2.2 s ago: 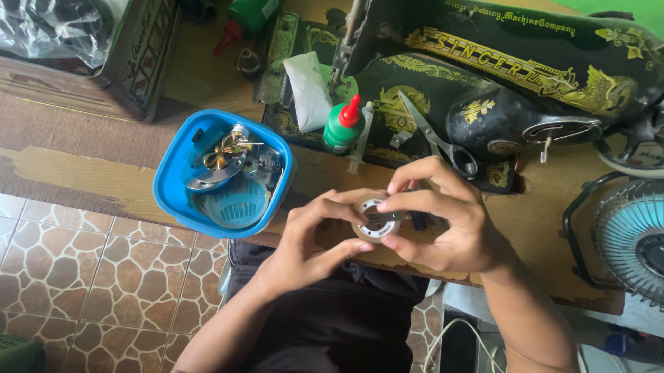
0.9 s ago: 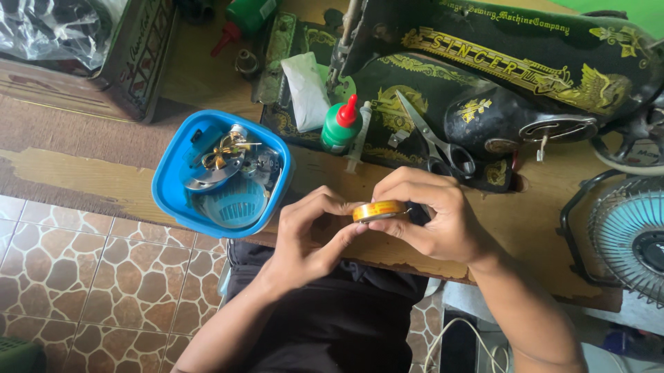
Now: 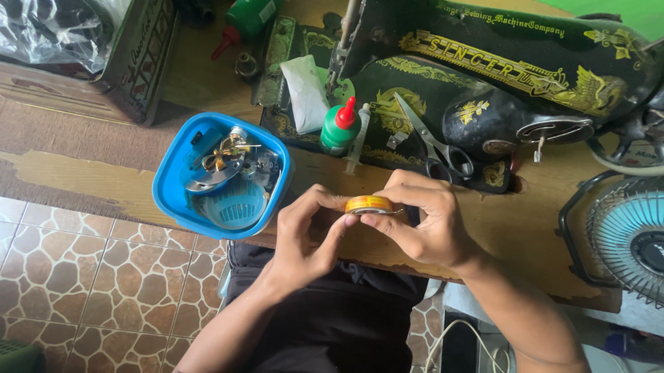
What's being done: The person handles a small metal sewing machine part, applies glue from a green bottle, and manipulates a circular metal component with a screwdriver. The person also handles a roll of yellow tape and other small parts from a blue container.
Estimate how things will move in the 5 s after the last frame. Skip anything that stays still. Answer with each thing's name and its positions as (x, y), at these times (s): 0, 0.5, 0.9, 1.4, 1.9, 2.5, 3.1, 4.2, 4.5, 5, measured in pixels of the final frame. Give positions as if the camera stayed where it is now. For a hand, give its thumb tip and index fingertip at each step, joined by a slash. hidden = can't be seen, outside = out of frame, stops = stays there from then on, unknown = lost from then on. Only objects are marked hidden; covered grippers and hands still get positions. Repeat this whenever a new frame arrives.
roll of yellow tape: (369, 205) (368, 208) (369, 203) (372, 207) (371, 207) (367, 201) (365, 215) (354, 192) (356, 196) (352, 201)
small thin metal tool: (385, 212) (386, 214) (387, 209) (386, 210) (380, 209) hidden hidden hidden hidden (323, 307)
left hand: (353, 218)/(344, 209) (351, 216)/(346, 204) (354, 216)/(350, 200) (355, 223)/(351, 208) (353, 227)/(352, 212) (355, 223)/(352, 206) (374, 238)/(372, 188) (348, 207)/(348, 162) (349, 206)/(352, 166) (348, 202)/(351, 177)
right hand: (367, 217)/(368, 202) (365, 217)/(369, 204) (367, 213)/(365, 197) (377, 218)/(369, 207) (371, 214)/(392, 186) (377, 211)/(381, 193) (359, 224)/(383, 202) (364, 310)/(348, 291) (342, 281)/(331, 262) (342, 312)/(341, 300)

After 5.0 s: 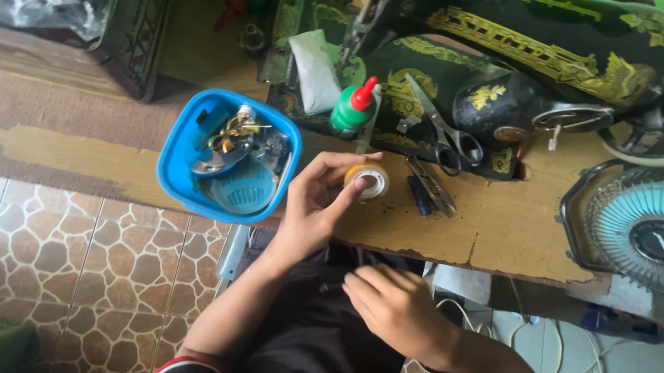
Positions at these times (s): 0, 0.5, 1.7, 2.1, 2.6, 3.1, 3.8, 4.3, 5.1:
roll of yellow tape: (366, 181) (385, 189) (372, 180) stops
semicircular metal needle plate: (219, 162) (219, 162) (219, 162) (219, 162) (219, 160) (239, 174) (383, 212) (371, 207) (385, 188)
small thin metal tool: (331, 287) (415, 192) hidden (396, 192) stops
left hand: (363, 182)/(366, 157) (384, 195)/(390, 163) (297, 245)/(283, 224) (190, 196)/(159, 171) (184, 192)/(167, 171) (205, 210)/(164, 184) (350, 259)/(307, 202) (355, 217)/(357, 212) (384, 215)/(378, 209)
right hand: (350, 292)/(349, 280) (418, 202)/(426, 198) (343, 198)/(350, 195) (213, 207)/(197, 190) (207, 167)/(194, 158) (236, 204)/(211, 194) (389, 210)/(401, 233) (395, 213)/(404, 220) (415, 181)/(415, 174)

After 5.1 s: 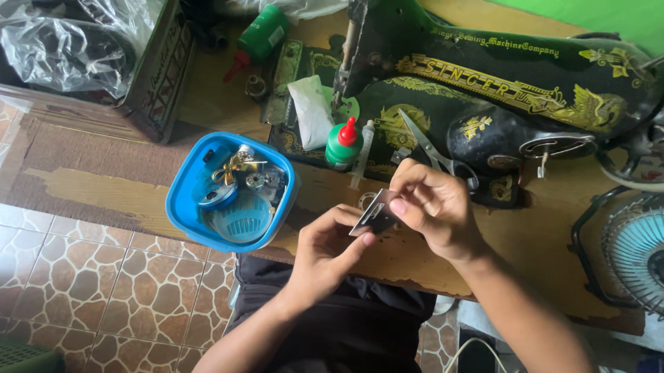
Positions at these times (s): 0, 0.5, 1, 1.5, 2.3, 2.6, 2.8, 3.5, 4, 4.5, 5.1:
semicircular metal needle plate: (377, 213) (362, 216) (372, 201) (370, 199) (348, 199) (360, 193) (361, 198) (370, 198) (365, 200) (351, 199) (357, 196)
left hand: (371, 239)/(365, 232) (357, 229)/(350, 221) (346, 227)/(350, 207) (353, 224)/(353, 211) (329, 213)/(328, 208) (341, 220)/(337, 213) (354, 229)/(346, 224) (362, 229)/(356, 219) (353, 228)/(342, 219) (328, 210)/(328, 205) (332, 213)/(330, 202)
right hand: (396, 205)/(395, 199) (393, 215)/(391, 203) (400, 203)/(393, 193) (396, 192)/(390, 195) (380, 222)/(372, 196) (384, 202)/(378, 200) (379, 205)/(380, 208) (371, 222)/(361, 205) (387, 205)/(392, 207) (372, 209)/(381, 209) (382, 199)/(381, 195)

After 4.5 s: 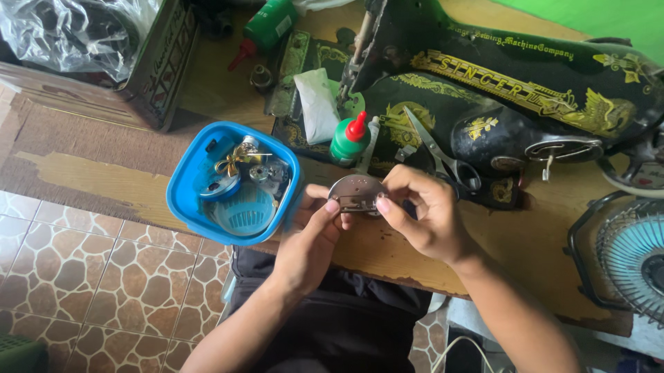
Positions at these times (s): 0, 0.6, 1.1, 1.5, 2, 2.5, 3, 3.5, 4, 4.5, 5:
semicircular metal needle plate: (357, 194) (362, 191) (357, 186) (356, 189) (361, 194) (363, 204) (361, 212) (361, 200) (365, 203) (370, 208) (373, 206)
left hand: (333, 205)/(333, 200) (336, 207)/(335, 196) (331, 204)/(338, 185) (337, 207)/(336, 188) (343, 209)/(336, 173) (335, 211)/(342, 186) (342, 206)/(347, 175) (355, 220)/(354, 199) (355, 222)/(364, 204) (357, 222)/(361, 185) (350, 218)/(341, 181)
right hand: (379, 205)/(388, 205) (389, 195)/(388, 190) (383, 192)/(384, 178) (371, 209)/(378, 192) (376, 213)/(395, 163) (373, 241)/(360, 170) (369, 250)/(355, 174) (366, 241)/(368, 170) (389, 201)/(388, 173) (390, 202)/(389, 193) (397, 205)/(399, 201)

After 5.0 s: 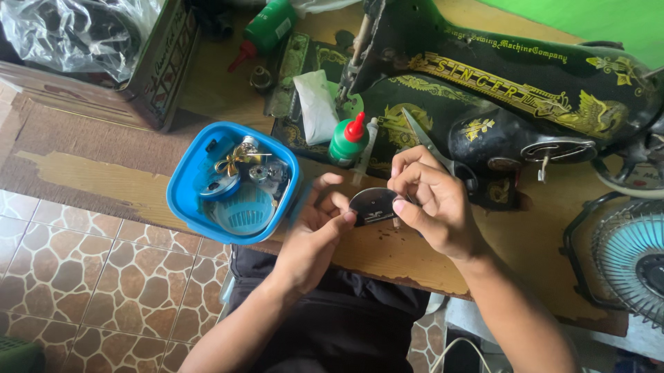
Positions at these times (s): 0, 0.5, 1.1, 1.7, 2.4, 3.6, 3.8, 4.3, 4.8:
semicircular metal needle plate: (373, 205) (368, 213) (363, 211) (369, 197) (360, 205) (362, 204) (359, 206) (364, 211) (367, 213)
left hand: (351, 218)/(341, 181) (355, 227)/(332, 173) (346, 222)/(328, 173) (357, 223)/(360, 204) (345, 214)/(344, 216) (351, 221)/(350, 210) (342, 217)/(344, 210) (337, 210)/(348, 209) (344, 218)/(349, 215)
right hand: (397, 205)/(399, 200) (393, 210)/(393, 203) (390, 212)/(393, 203) (396, 204)/(390, 201) (371, 229)/(375, 220) (382, 212)/(393, 217) (380, 216)/(392, 221) (375, 223)/(364, 225) (380, 218)/(384, 231)

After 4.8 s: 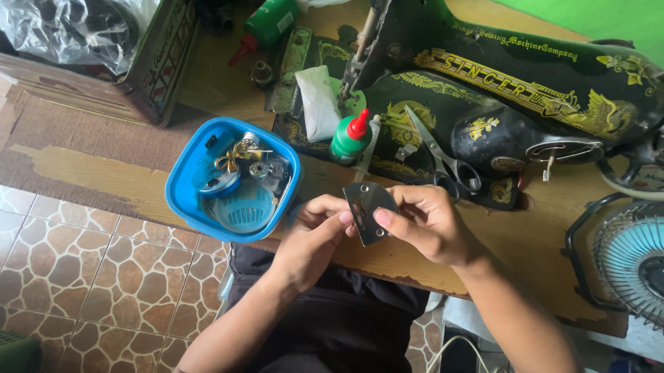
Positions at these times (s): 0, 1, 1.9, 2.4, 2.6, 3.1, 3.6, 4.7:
semicircular metal needle plate: (369, 211) (394, 205) (382, 208) (376, 210) (378, 211) (379, 220) (332, 239) (341, 221)
left hand: (347, 216)/(351, 214) (366, 234)/(368, 231) (350, 212)/(359, 223) (352, 212)/(359, 218) (352, 212)/(361, 219) (351, 207)/(360, 215) (331, 195)/(343, 200) (321, 188)/(333, 195)
right hand: (383, 217)/(387, 230) (401, 224)/(387, 217) (391, 230)/(376, 223) (391, 233)/(366, 191) (399, 231)/(365, 200) (410, 226)/(370, 198) (370, 250)/(351, 222) (354, 231)/(359, 227)

